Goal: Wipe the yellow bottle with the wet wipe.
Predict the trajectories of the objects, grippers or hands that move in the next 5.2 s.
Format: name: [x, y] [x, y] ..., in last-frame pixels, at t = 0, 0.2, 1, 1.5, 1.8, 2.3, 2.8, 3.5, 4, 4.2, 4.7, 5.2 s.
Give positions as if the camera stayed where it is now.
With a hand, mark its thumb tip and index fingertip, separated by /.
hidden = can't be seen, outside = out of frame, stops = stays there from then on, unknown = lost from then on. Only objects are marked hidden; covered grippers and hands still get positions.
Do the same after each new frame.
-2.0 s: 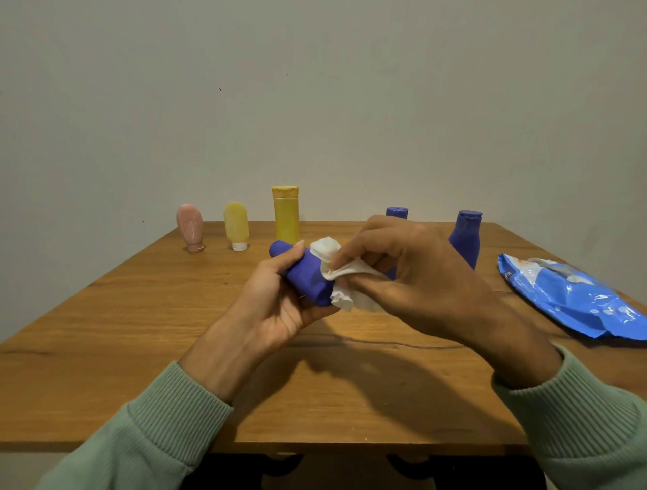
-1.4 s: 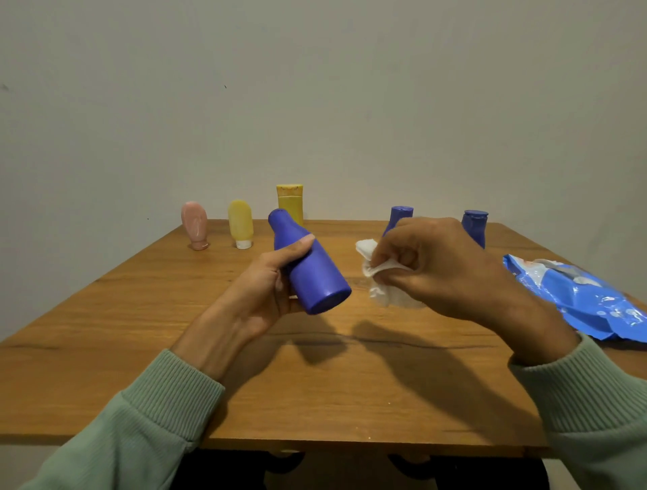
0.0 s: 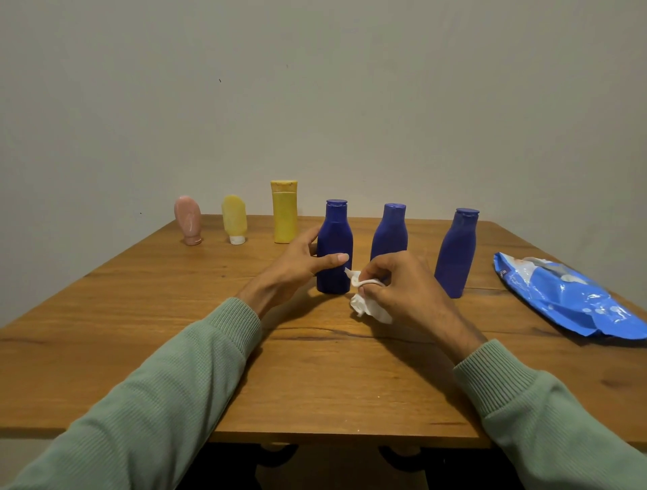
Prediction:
dark blue bottle: [335, 249] [334, 248] [323, 228] stops
white wet wipe: [367, 297] [359, 295] [259, 252] [258, 250] [257, 250] [270, 246] [327, 271] [301, 297] [301, 299] [315, 268] [336, 239] [352, 226]
tall yellow bottle: [285, 211] [285, 211] [285, 211] [282, 206] [273, 205] [259, 198] [279, 235] [295, 244] [304, 245] [316, 258] [327, 273] [323, 268]
left hand: [347, 257]/[341, 229] [338, 262]/[327, 221] [283, 234]/[271, 216] [290, 237]/[280, 217] [278, 238]/[275, 221] [277, 226]/[277, 206] [297, 267]/[312, 244] [282, 239]/[329, 252] [289, 248]/[333, 257] [299, 256]/[342, 262] [314, 256]/[365, 282] [309, 254]/[363, 275]
right hand: [358, 284]/[355, 278] [353, 284]/[348, 277] [257, 249]/[258, 227] [256, 249]/[257, 228] [257, 247]/[255, 229] [273, 240]/[269, 225] [322, 255]/[324, 237] [300, 304]/[282, 279] [301, 313]/[286, 290] [313, 280]/[304, 253] [337, 243]/[328, 220] [360, 231]/[348, 205]

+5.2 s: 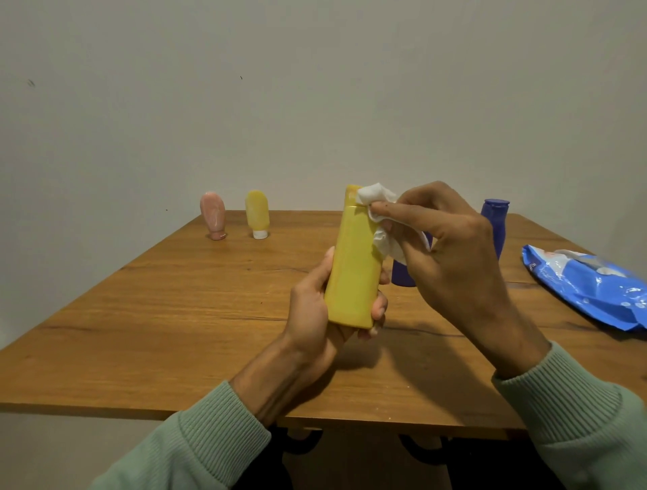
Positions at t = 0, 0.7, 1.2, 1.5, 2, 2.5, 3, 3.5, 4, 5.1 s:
white wet wipe: [382, 217] [374, 204] [382, 215] [377, 212] [385, 221] [386, 222] [376, 229] [366, 272] [366, 259] [382, 240]
left hand: [339, 246]/[393, 266] [344, 249]/[394, 277] [331, 245]/[389, 268] [334, 244]/[389, 264] [331, 245]/[388, 270] [338, 245]/[396, 270] [344, 250]/[401, 281] [335, 248]/[385, 266] [330, 249]/[383, 265] [343, 250]/[393, 279]
right hand: [389, 222]/[378, 197] [385, 232]/[364, 194] [391, 220]/[387, 180] [387, 227]/[374, 188] [393, 215]/[381, 187] [387, 216]/[387, 194] [374, 232]/[371, 211] [361, 275]/[346, 260] [362, 262]/[352, 245] [378, 233]/[375, 217]

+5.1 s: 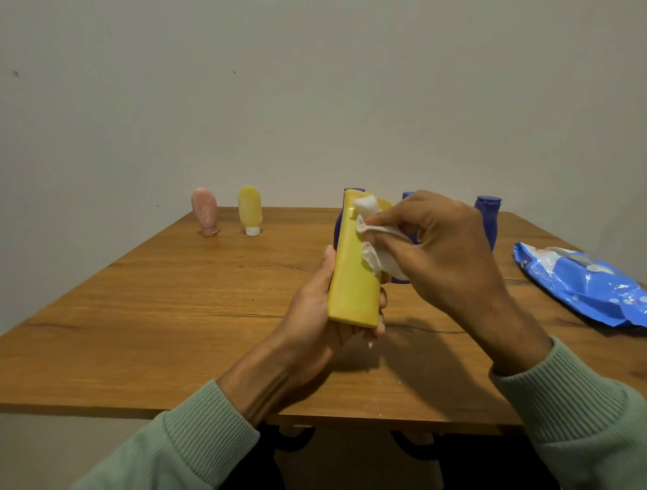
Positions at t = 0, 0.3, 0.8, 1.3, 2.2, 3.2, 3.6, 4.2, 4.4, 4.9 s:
white wet wipe: [374, 236] [360, 285] [357, 264] [362, 248] [365, 269] [383, 268] [397, 255] [376, 267] [352, 309] [337, 299]
tall yellow bottle: [357, 260] [356, 252] [342, 252] [349, 251] [337, 246] [340, 251] [335, 252] [336, 256] [336, 258] [335, 251]
left hand: [335, 247]/[386, 276] [335, 249]/[382, 266] [323, 242]/[371, 254] [328, 241]/[378, 264] [316, 235]/[367, 244] [310, 231]/[371, 240] [317, 233]/[368, 244] [314, 237]/[366, 248] [316, 242]/[357, 260] [310, 240]/[352, 255]
right hand: [370, 230]/[367, 213] [354, 286]/[341, 268] [345, 262]/[340, 244] [357, 243]/[352, 227] [353, 260]/[344, 243] [366, 252]/[368, 244] [383, 236]/[388, 225] [362, 251]/[356, 236] [338, 304]/[324, 288] [325, 294]/[316, 273]

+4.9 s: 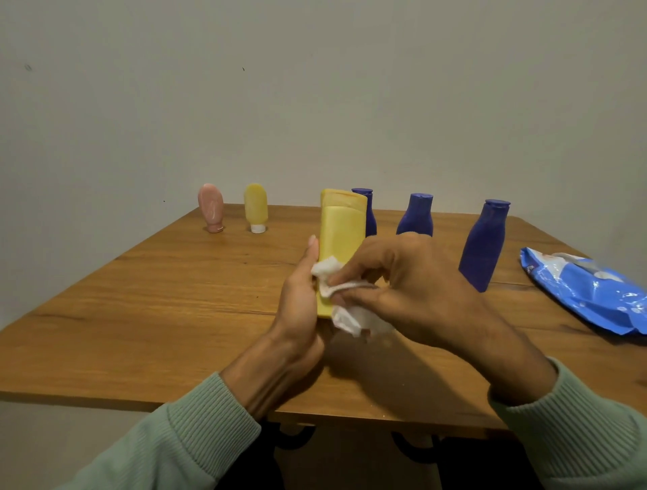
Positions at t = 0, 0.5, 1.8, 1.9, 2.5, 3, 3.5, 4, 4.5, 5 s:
white wet wipe: [344, 298] [346, 276] [337, 310] [350, 308] [368, 261] [392, 226] [389, 225] [367, 224] [384, 220] [389, 224]
tall yellow bottle: [342, 251] [353, 256] [327, 252] [331, 252] [346, 257] [351, 260] [362, 270] [357, 283] [355, 264] [354, 264]
left hand: [317, 238]/[358, 255] [320, 238]/[381, 259] [308, 234]/[355, 255] [307, 234]/[359, 252] [331, 234]/[383, 254] [336, 235]/[394, 273] [350, 247]/[400, 284] [353, 251]/[377, 284] [341, 236]/[399, 280] [341, 235]/[400, 283]
right hand: [331, 293]/[323, 272] [338, 269]/[330, 247] [323, 311]/[313, 293] [333, 305]/[322, 287] [359, 259]/[350, 239] [387, 211]/[390, 193] [385, 210]/[386, 192] [373, 234]/[365, 217] [387, 217]/[385, 200] [390, 212]/[388, 201]

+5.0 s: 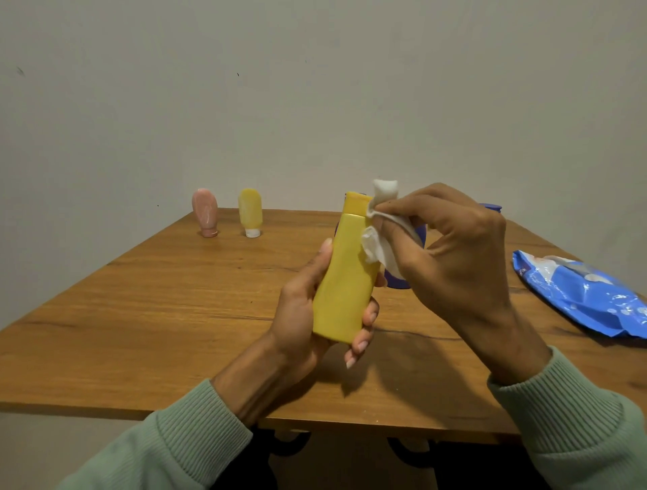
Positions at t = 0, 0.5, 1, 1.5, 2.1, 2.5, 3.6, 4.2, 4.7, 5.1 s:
white wet wipe: [381, 228] [386, 229] [384, 233] [391, 238] [346, 288] [374, 245] [338, 293] [381, 261] [348, 275] [337, 281]
tall yellow bottle: [347, 269] [346, 268] [341, 264] [341, 263] [351, 265] [350, 275] [338, 263] [308, 264] [306, 265] [309, 269]
left hand: [333, 240]/[393, 288] [330, 239]/[390, 284] [320, 239]/[385, 275] [319, 238]/[384, 274] [329, 250]/[385, 279] [333, 248]/[392, 285] [317, 244]/[359, 258] [304, 246]/[322, 259] [305, 248]/[319, 268] [311, 255]/[321, 274]
right hand: [382, 217]/[380, 206] [384, 213]/[382, 198] [377, 213]/[380, 192] [383, 212]/[382, 203] [330, 275]/[323, 262] [366, 232]/[365, 219] [330, 288]/[316, 269] [367, 246]/[365, 233] [334, 265]/[332, 245] [328, 271]/[331, 258]

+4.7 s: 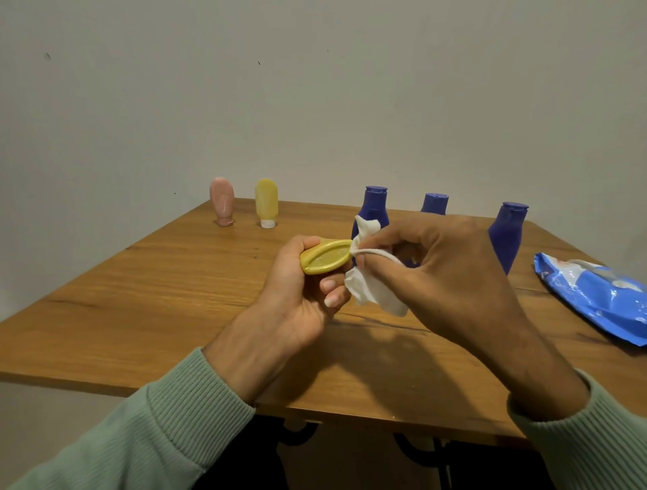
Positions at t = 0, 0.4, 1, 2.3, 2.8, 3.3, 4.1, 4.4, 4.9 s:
white wet wipe: [370, 269] [359, 275] [375, 264] [357, 268] [336, 287] [343, 282] [345, 263] [363, 253] [363, 257]
tall yellow bottle: [326, 257] [328, 261] [332, 260] [325, 261] [303, 257] [317, 264] [317, 258] [332, 245] [334, 243]
left hand: [324, 240]/[339, 260] [330, 247]/[341, 267] [328, 247]/[341, 268] [333, 247]/[343, 265] [344, 251]/[356, 266] [335, 250]/[342, 260] [324, 245]/[334, 260] [336, 234]/[348, 249] [341, 232]/[352, 246]
right hand: [357, 258]/[355, 237] [350, 264]/[353, 251] [368, 247]/[370, 233] [355, 257]/[358, 239] [335, 284]/[327, 267] [341, 275]/[335, 255] [345, 252]/[345, 238] [362, 238]/[364, 224] [360, 243]/[361, 228]

